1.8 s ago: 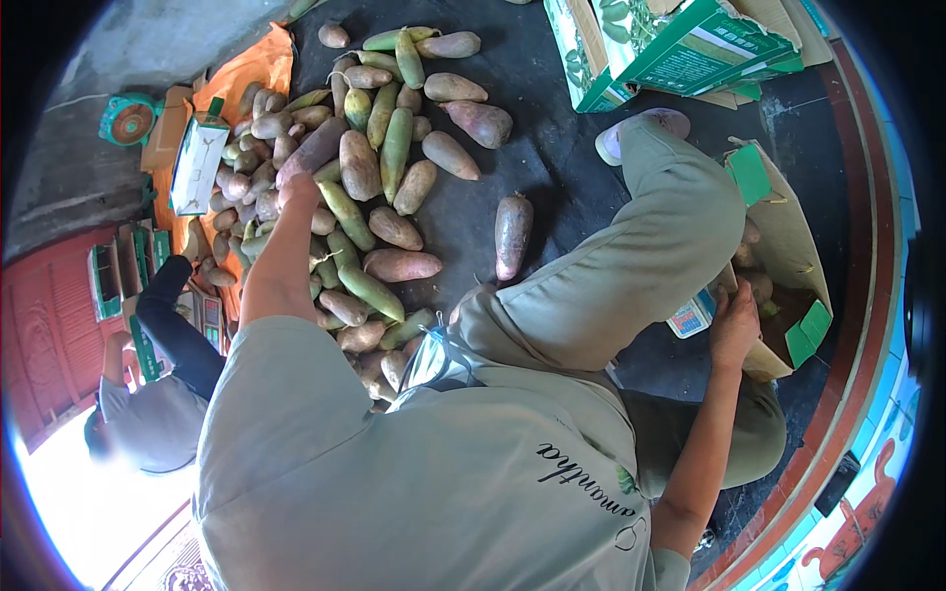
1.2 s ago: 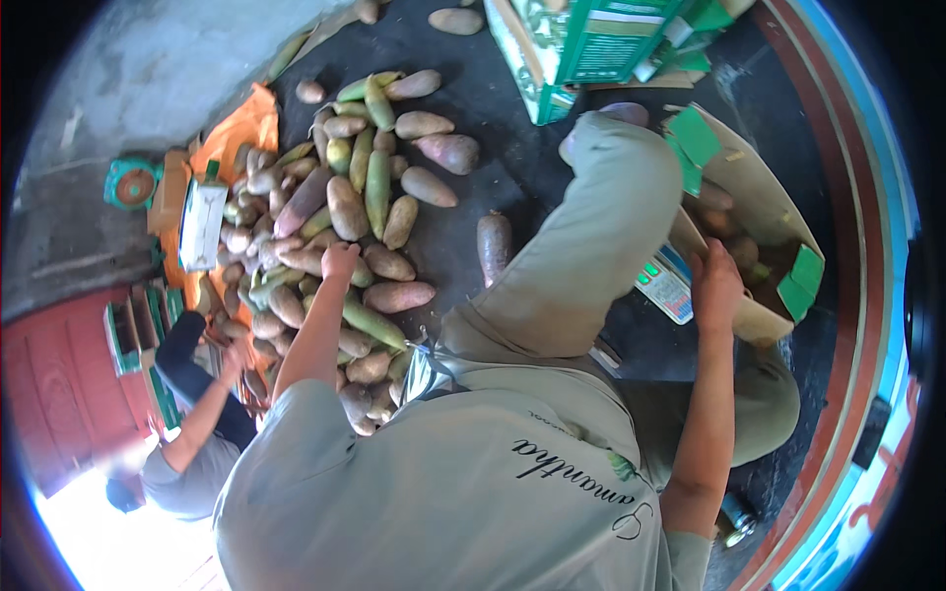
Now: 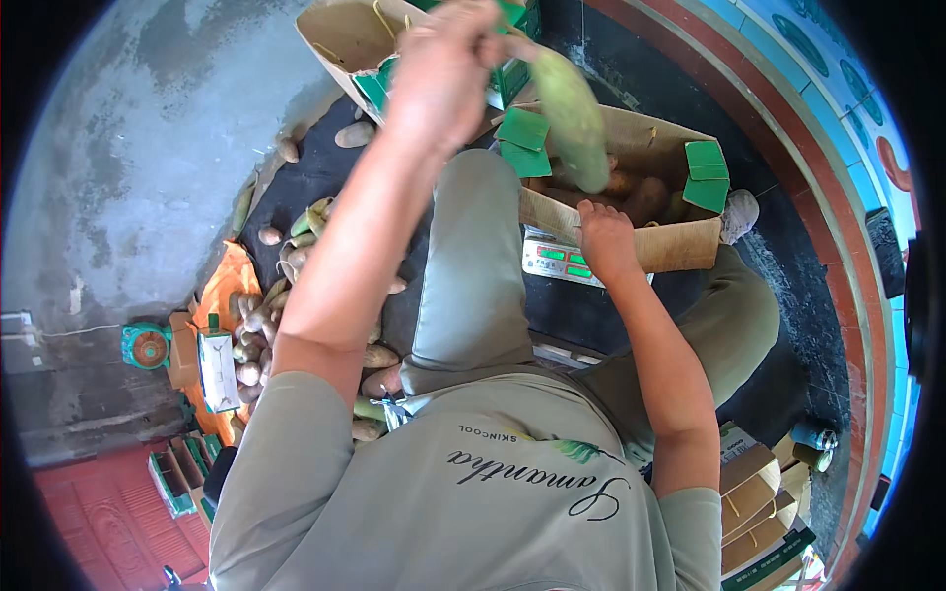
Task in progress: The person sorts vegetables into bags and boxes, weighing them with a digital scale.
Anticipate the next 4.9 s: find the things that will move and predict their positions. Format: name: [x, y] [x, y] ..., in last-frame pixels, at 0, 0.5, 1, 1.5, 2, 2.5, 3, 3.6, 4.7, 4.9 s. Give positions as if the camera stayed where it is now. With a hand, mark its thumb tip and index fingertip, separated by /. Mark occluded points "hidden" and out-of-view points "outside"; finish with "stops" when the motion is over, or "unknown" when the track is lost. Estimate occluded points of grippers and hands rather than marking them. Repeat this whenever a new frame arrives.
pale green radish: [571, 118] [612, 152] [597, 189] hidden hidden hidden hidden hidden hidden hidden
long curved green radish: [374, 409] [374, 409] [374, 409] [374, 409] [374, 409] [374, 409] [403, 391] [345, 178] [598, 189] [598, 189]
left hand: [491, 8]/[494, 38] [614, 87]/[605, 107] [624, 149]/[630, 140] [387, 198]/[394, 195] [369, 374]/[367, 373] [367, 412]/[356, 397] [400, 390]/[383, 370] [315, 207]/[295, 202] [373, 251]/[372, 244] [381, 306]/[376, 302]

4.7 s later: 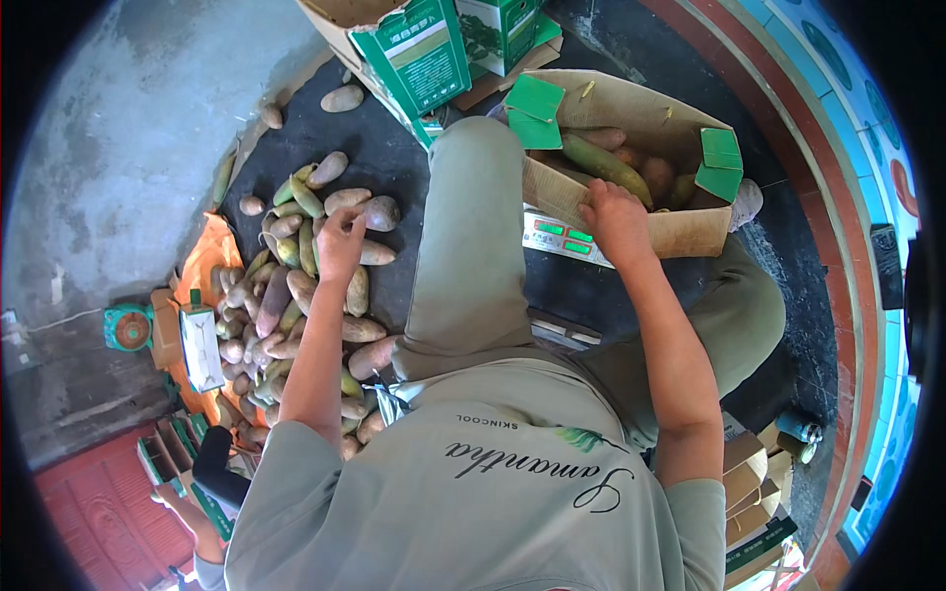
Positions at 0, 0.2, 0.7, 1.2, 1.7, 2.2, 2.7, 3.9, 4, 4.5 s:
reddish brown radish: hidden hidden hidden hidden hidden hidden [383, 373] [645, 151] stops
left hand: [363, 221]/[361, 214] [369, 278]/[364, 274] [377, 380]/[363, 362] [394, 410]/[385, 392] [371, 410]/[371, 402] [373, 410]/[371, 403] [377, 370]/[363, 359] [420, 147]/[411, 122] [366, 188]/[361, 173] [352, 241]/[349, 230]
right hand: [587, 211]/[599, 195] [598, 200]/[610, 190] [617, 202]/[627, 199] [622, 205]/[633, 204] [621, 207]/[632, 203] [622, 207]/[632, 204] [616, 204]/[629, 203] [677, 184]/[680, 183] [676, 185]/[680, 183] [678, 206]/[683, 207]

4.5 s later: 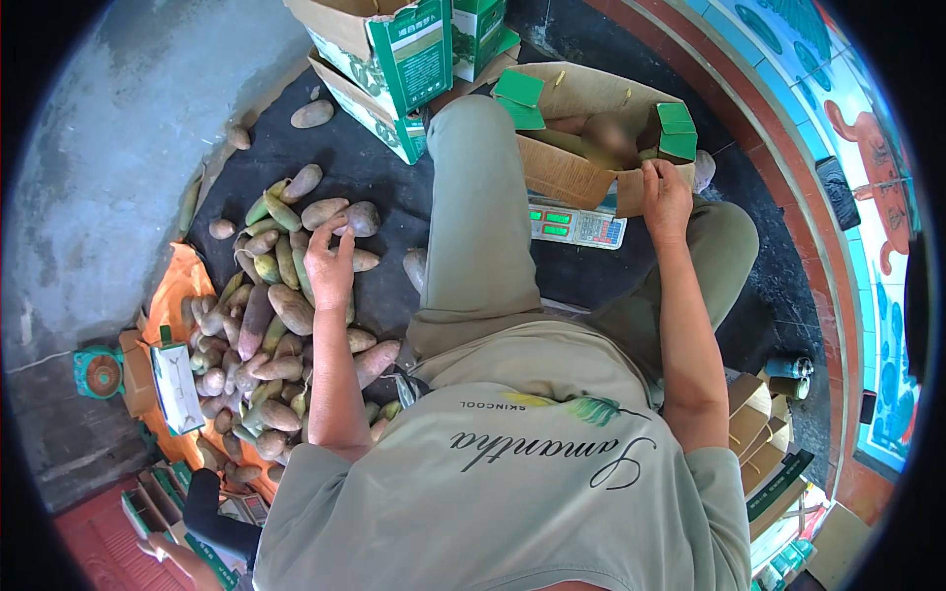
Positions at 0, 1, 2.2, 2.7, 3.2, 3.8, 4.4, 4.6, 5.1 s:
cardboard box with green flaps: [596, 137] [598, 125] [672, 183] [693, 333] [715, 340] stops
open cardboard box with yellow handles: [746, 411] [746, 411] [746, 411] [746, 411] [744, 432] [775, 418] [724, 122] [654, 112] [642, 125]
left hand: [350, 231]/[345, 221] [519, 113]/[525, 98] [627, 123]/[632, 121] [728, 263]/[732, 258] [666, 120]/[677, 117] [581, 94]/[582, 93] [562, 82]/[554, 63] [567, 96]/[554, 63] [543, 146]/[547, 121]
right hand: [650, 165]/[653, 167] [648, 110]/[653, 111] [721, 213]/[724, 217] [711, 380]/[712, 386] [729, 411]/[733, 421] [750, 409]/[757, 412] [712, 188]/[717, 180] [651, 154]/[649, 153] [698, 196]/[709, 180]

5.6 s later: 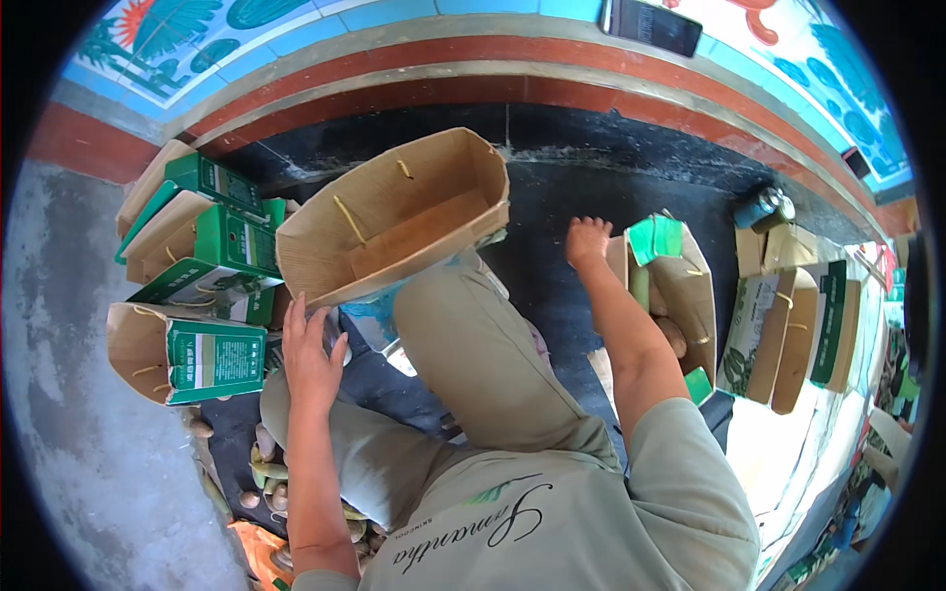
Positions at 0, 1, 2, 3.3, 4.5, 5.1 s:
open cardboard box with yellow handles: [393, 216] [381, 246] [376, 247] [391, 239] [398, 219] [408, 218]
left hand: [341, 342]/[326, 311] [357, 323]/[356, 324] [362, 325]/[365, 323] [397, 509]/[398, 509] [350, 501]/[329, 500] [333, 494]/[319, 483]
right hand: [581, 236]/[581, 227] [603, 288]/[601, 264] [615, 334]/[621, 327] [435, 297]/[413, 278] stops

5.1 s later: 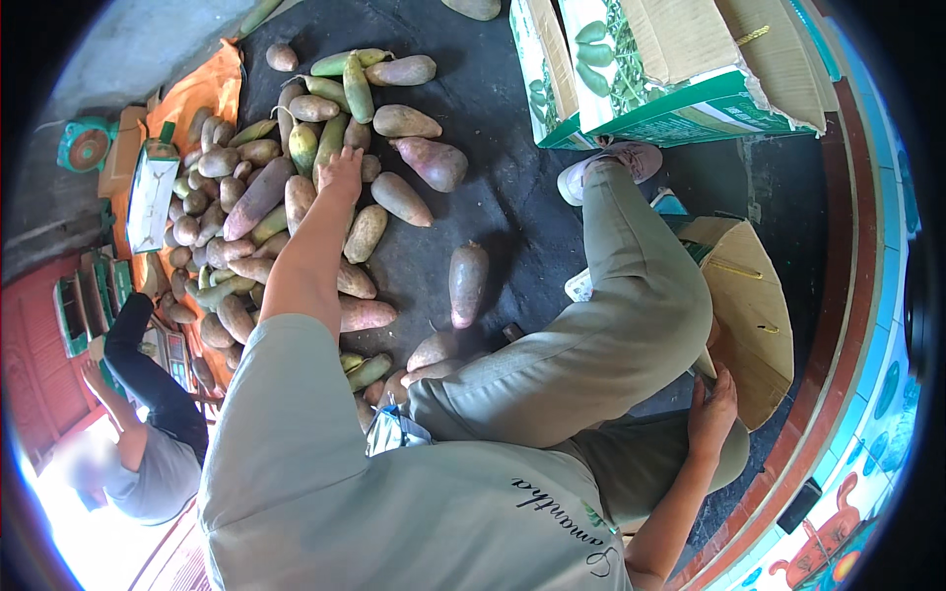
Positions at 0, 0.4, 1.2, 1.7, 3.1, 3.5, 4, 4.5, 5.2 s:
long straight green radish: hidden hidden [343, 211] [704, 185] hidden hidden hidden hidden hidden
left hand: [355, 179]/[362, 153] [358, 194]/[363, 176] [337, 223]/[318, 194] [657, 188]/[625, 89] [605, 280]/[610, 258] [370, 237]/[362, 229] [369, 316]/[365, 303] [278, 299]/[273, 289] [281, 301]/[280, 312]
right hand: [705, 381]/[720, 365] [705, 379]/[721, 362] [712, 359]/[713, 358] [712, 346]/[712, 342] [709, 333]/[717, 328] [708, 339]/[720, 334] [712, 348]/[727, 336] [718, 353]/[733, 339] [708, 347]/[722, 337]

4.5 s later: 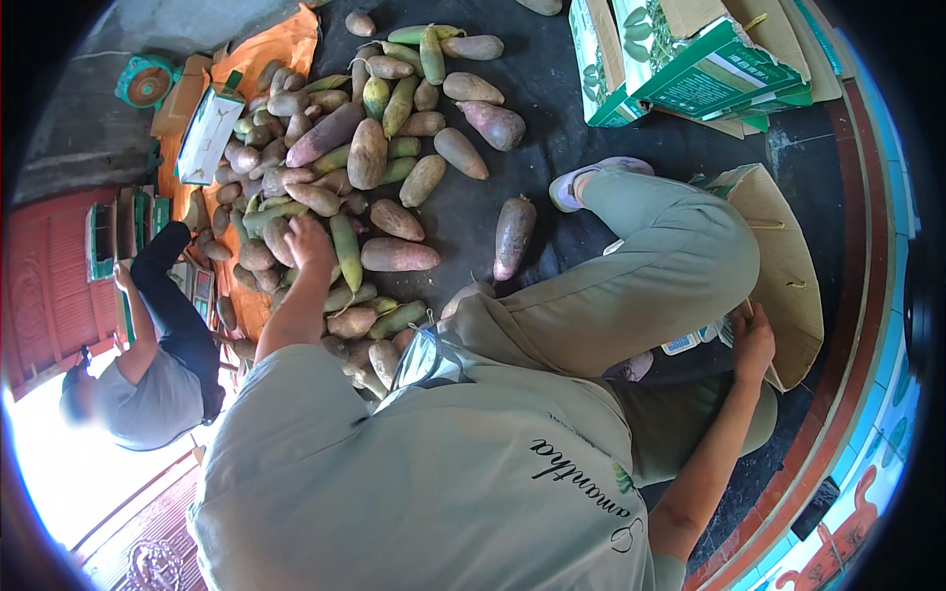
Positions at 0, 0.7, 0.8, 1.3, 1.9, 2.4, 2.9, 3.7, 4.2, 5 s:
open cardboard box with yellow handles: [773, 273] [769, 272] [770, 274] [767, 271] [767, 272] [768, 292] [770, 263] [772, 267] [773, 271] [779, 276]
yellowish green radish: hidden hidden hidden [412, 155] [563, 88] [848, 306] hidden hidden hidden hidden
left hand: [320, 235]/[317, 226] [324, 233]/[320, 248] [320, 223]/[317, 235] [338, 158]/[340, 175] outside [910, 282]/[882, 287] [790, 328]/[775, 319] [418, 163]/[414, 160] [369, 266]/[365, 255] [365, 280]/[337, 266]
right hand: [743, 314]/[757, 304] [733, 308]/[747, 299] [732, 307]/[745, 298] [729, 308]/[743, 302] [725, 303]/[739, 301] [734, 296]/[738, 293] [737, 295]/[741, 289] [767, 302]/[774, 312] [760, 303]/[758, 308] [762, 309]/[759, 317]

